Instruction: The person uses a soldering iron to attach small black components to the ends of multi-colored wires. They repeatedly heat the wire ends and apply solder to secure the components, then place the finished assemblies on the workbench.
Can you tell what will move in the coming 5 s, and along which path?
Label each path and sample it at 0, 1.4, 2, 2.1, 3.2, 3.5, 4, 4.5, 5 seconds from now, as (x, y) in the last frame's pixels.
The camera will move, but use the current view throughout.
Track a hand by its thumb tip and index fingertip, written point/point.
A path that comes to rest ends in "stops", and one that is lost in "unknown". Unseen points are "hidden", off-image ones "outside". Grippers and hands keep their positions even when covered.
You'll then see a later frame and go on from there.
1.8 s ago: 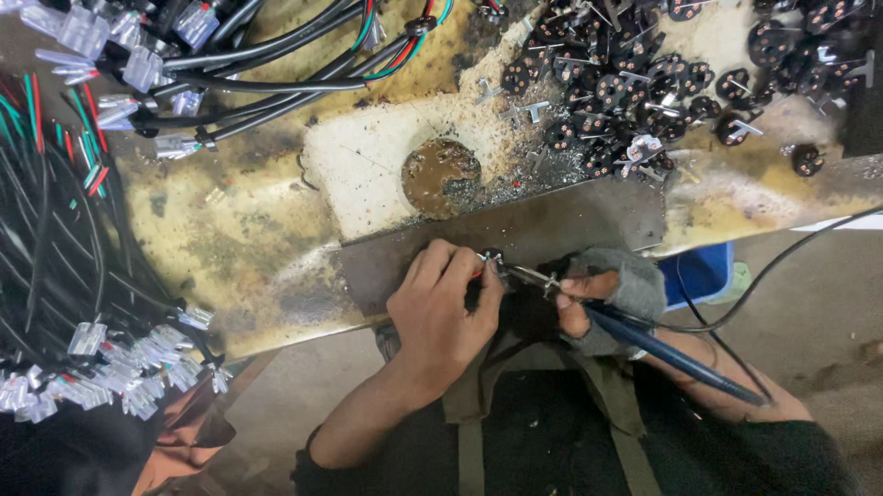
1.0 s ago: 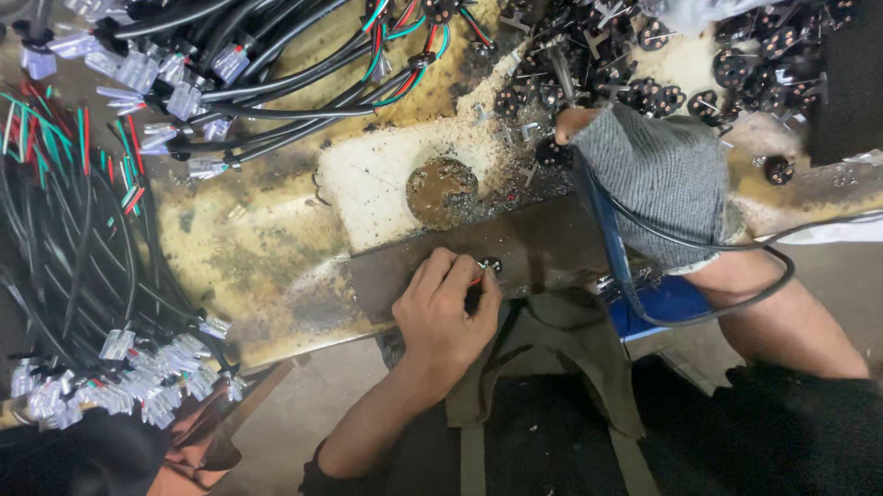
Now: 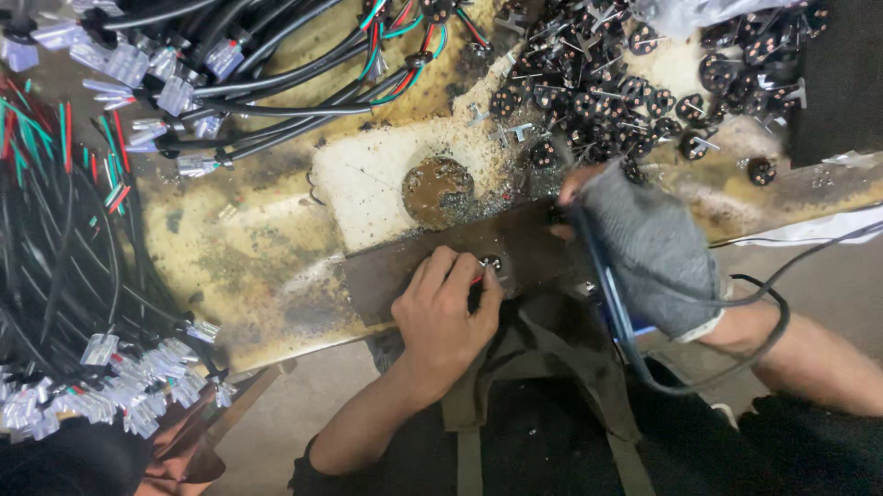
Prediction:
blue soldering iron: (596, 255) (551, 288) (592, 286) (595, 278) (576, 294) (571, 292) (566, 313) (562, 314) (619, 337)
black cable with colored wires and clear plug: (477, 277) outside outside outside hidden hidden hidden hidden hidden
black cable with colored wires and clear plug: hidden hidden (494, 292) (474, 296) (451, 308) (453, 309) (417, 257) (461, 288) (472, 283)
small round black component: (491, 263) outside outside outside outside outside hidden hidden hidden
small round black component: (557, 215) (496, 244) hidden hidden hidden hidden (502, 260) stops
left hand: (489, 269)/(476, 274) (139, 283)/(109, 302) (489, 316)/(480, 309) (487, 310)/(479, 305) (474, 295)/(466, 281) (477, 299)/(469, 287) (430, 251)/(422, 241) (484, 285)/(478, 275) (492, 280)/(485, 271)
right hand: (572, 231)/(576, 190) (519, 249)/(522, 253) (512, 275)/(556, 235) (511, 272)/(555, 235) (503, 268)/(541, 246) (502, 277)/(542, 244) (519, 291)/(525, 289) (512, 299)/(537, 258) (573, 294)/(585, 289)

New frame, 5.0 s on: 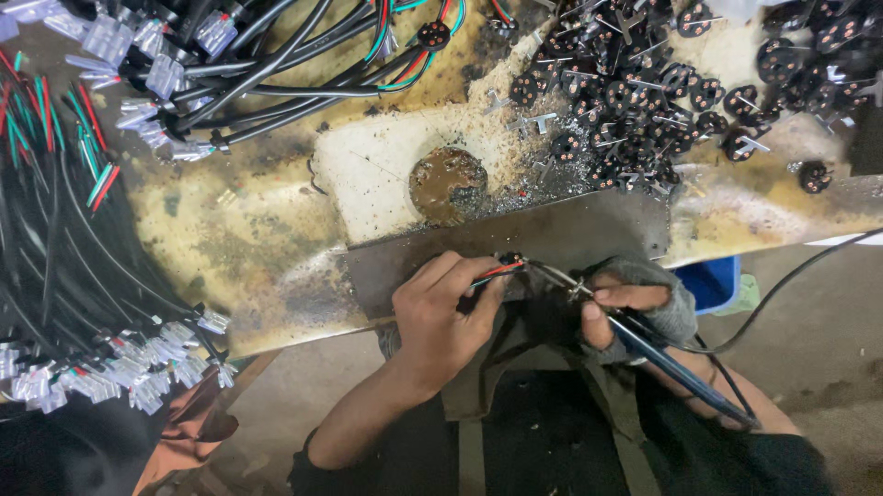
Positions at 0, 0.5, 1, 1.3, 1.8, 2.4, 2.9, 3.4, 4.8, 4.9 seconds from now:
blue soldering iron: (635, 340) (611, 349) (641, 345) (628, 352) (621, 362) (623, 295) (632, 291) (620, 295) (585, 312) (566, 316)
black cable with colored wires and clear plug: (481, 278) (493, 270) (496, 271) (498, 272) (499, 275) (499, 275) (498, 267) (517, 264) (477, 266) (486, 266)
small round black component: (512, 259) (512, 259) (512, 259) (512, 259) (512, 259) (511, 262) (511, 256) (510, 259) (491, 277) (496, 275)
left hand: (503, 275)/(496, 266) (509, 268)/(500, 260) (509, 272)/(500, 263) (511, 272)/(500, 265) (514, 274)/(503, 267) (517, 289)/(502, 258) (517, 268)/(500, 259) (519, 270)/(514, 261) (473, 272)/(471, 269) (476, 275)/(474, 270)
right hand: (589, 291)/(603, 287) (567, 293)/(572, 296) (587, 293)/(589, 306) (579, 309)/(586, 311) (583, 309)/(588, 317) (540, 273)/(555, 256) (548, 274)/(593, 247) (532, 251)/(578, 231) (513, 296)/(551, 261) (521, 306)/(535, 268)

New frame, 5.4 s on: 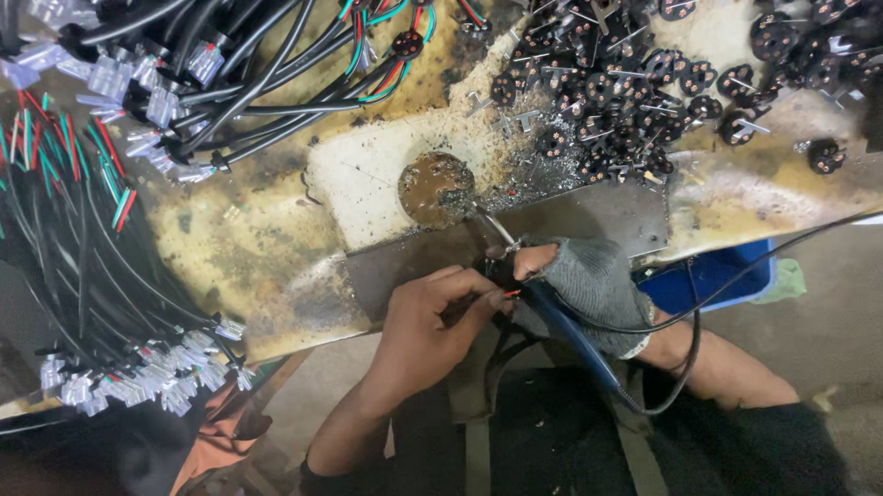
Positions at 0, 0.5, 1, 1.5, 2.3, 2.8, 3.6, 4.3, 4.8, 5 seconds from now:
blue soldering iron: (556, 316) (561, 320) (629, 369) (632, 358) (648, 358) (638, 350) (630, 241) (616, 145) (603, 274) (605, 272)
black cable with colored wires and clear plug: (497, 296) (469, 286) (491, 274) (496, 276) (488, 277) (487, 275) (485, 270) (494, 264) stops
small round black component: (494, 271) (497, 270) (501, 268) (507, 265) (501, 266) (500, 264) (500, 258) stops
left hand: (493, 302)/(497, 303) (474, 282)/(472, 277) (501, 279)/(486, 288) (509, 278)/(489, 283) (502, 275)/(482, 277) (500, 271)/(480, 280) (498, 267)/(479, 272) (505, 259)/(485, 264) stops
right hand: (510, 299)/(526, 292) (527, 251)/(514, 285) (567, 315)/(574, 315) (587, 298)/(597, 309) (583, 315)/(594, 315) (575, 288)/(583, 292) (569, 211)/(565, 188) (564, 103)/(584, 94) (582, 232)/(558, 202) (600, 224)/(560, 177)

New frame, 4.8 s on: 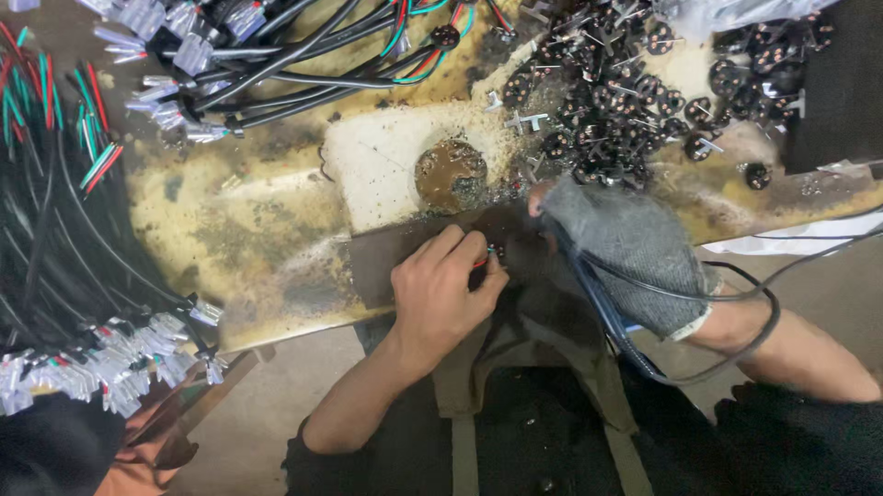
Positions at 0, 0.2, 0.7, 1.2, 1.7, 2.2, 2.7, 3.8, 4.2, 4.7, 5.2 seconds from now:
blue soldering iron: (582, 273) (585, 270) (615, 237) (572, 294) (588, 275) (596, 254) (593, 281) (586, 284) (596, 276) (593, 285) (592, 286)
black cable with colored wires and clear plug: (480, 262) (479, 261) (477, 264) (478, 269) (375, 242) (317, 171) stops
black cable with colored wires and clear plug: hidden hidden hidden hidden hidden (22, 291) (497, 280) (485, 274) (503, 291) (487, 302) (473, 296)
small round black component: (494, 252) (493, 253) (493, 251) (489, 257) (451, 232) hidden hidden hidden hidden hidden hidden
small round black component: hidden hidden (571, 199) (530, 249) (511, 253) (506, 244) (501, 236) stops
left hand: (493, 260)/(476, 260) (493, 258)/(477, 259) (490, 260)/(477, 263) (485, 270)/(476, 265) (373, 248)/(366, 227) (69, 281)/(35, 267) (506, 296)/(491, 288) (491, 270)/(478, 281) (490, 303)/(499, 276) (483, 300)/(488, 276) (459, 288)/(461, 269)
right hand: (563, 236)/(546, 206) (579, 229)/(550, 183) (575, 216)/(596, 169) (510, 263)/(548, 236) (518, 259)/(559, 220) (539, 219)/(585, 202) (509, 267)/(549, 227) (502, 279)/(543, 234) (522, 299)/(548, 227) (506, 270)/(539, 241) (509, 274)/(555, 235)

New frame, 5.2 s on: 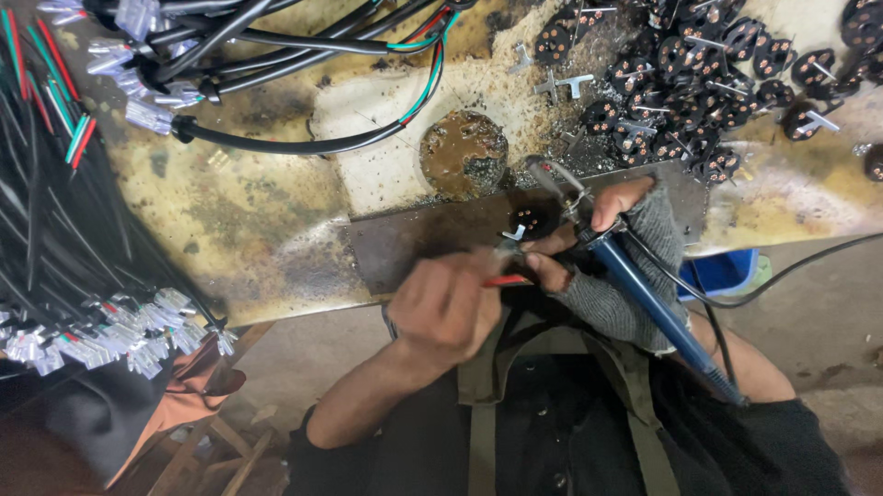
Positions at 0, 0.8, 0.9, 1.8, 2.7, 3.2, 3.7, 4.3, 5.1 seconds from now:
blue soldering iron: (635, 280) (599, 310) (592, 310) (624, 346) (663, 346) (656, 347) (616, 311) (641, 320) (604, 312)
black cable with colored wires and clear plug: (494, 278) (482, 271) (481, 269) (502, 264) (502, 267) (499, 269) (497, 255) (497, 260) (481, 248)
small round black component: (531, 220) (515, 247) (519, 252) (518, 246) (518, 246) (518, 246) (518, 241) (519, 246) (507, 233)
left hand: (479, 268)/(482, 249) (502, 268)/(491, 258) (501, 267)/(490, 258) (518, 264)/(504, 254) (517, 266)/(503, 257) (516, 268)/(502, 259) (517, 257)/(502, 248) (515, 260)/(501, 251) (505, 250)/(490, 233)
right hand: (537, 256)/(596, 215) (538, 294)/(566, 260) (533, 278)/(565, 253) (581, 307)/(593, 313) (600, 291)/(604, 309) (593, 295)/(605, 303) (556, 293)/(588, 271) (545, 287)/(568, 272) (571, 275)/(519, 254)

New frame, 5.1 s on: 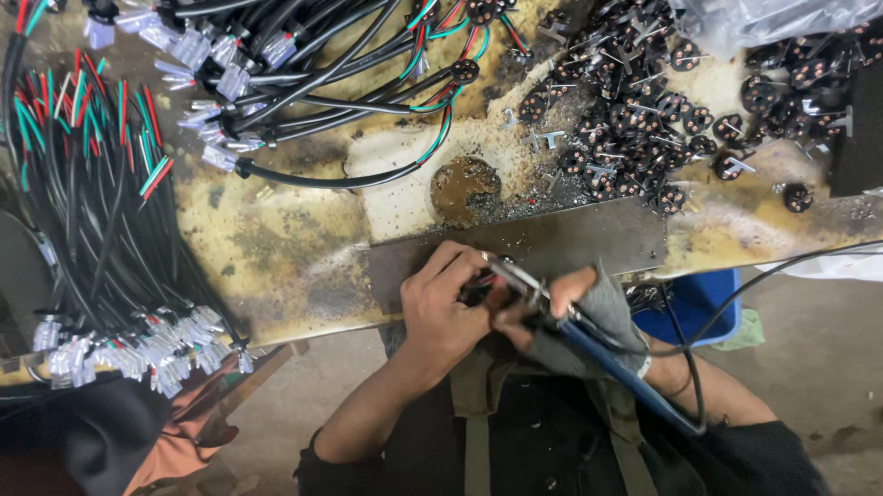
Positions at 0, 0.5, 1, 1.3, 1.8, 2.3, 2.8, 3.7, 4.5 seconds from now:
blue soldering iron: (593, 344) (603, 314) (596, 329) (602, 317) (561, 334) (562, 339) (608, 401) (613, 384) (628, 396)
black cable with colored wires and clear plug: (480, 280) (497, 278) (436, 276) (444, 277) (497, 305) (482, 303) (493, 293) (493, 293) (488, 298)
small round black component: (502, 263) (503, 264) (469, 259) (478, 260) (500, 281) (495, 273) (502, 282) stops
left hand: (500, 281)/(488, 265) (497, 283)/(491, 275) (449, 251)/(442, 266) (462, 257)/(452, 269) (493, 302)/(496, 301) (490, 299)/(476, 300) (496, 295)/(484, 303) (504, 290)/(486, 294) (505, 290)/(486, 296)
right hand: (561, 310)/(514, 293) (516, 275)/(537, 269) (505, 294)/(506, 283) (536, 296)/(559, 254) (522, 320)/(533, 288) (541, 296)/(534, 292) (565, 364)/(566, 379) (568, 336)/(575, 342) (575, 356)/(600, 370)

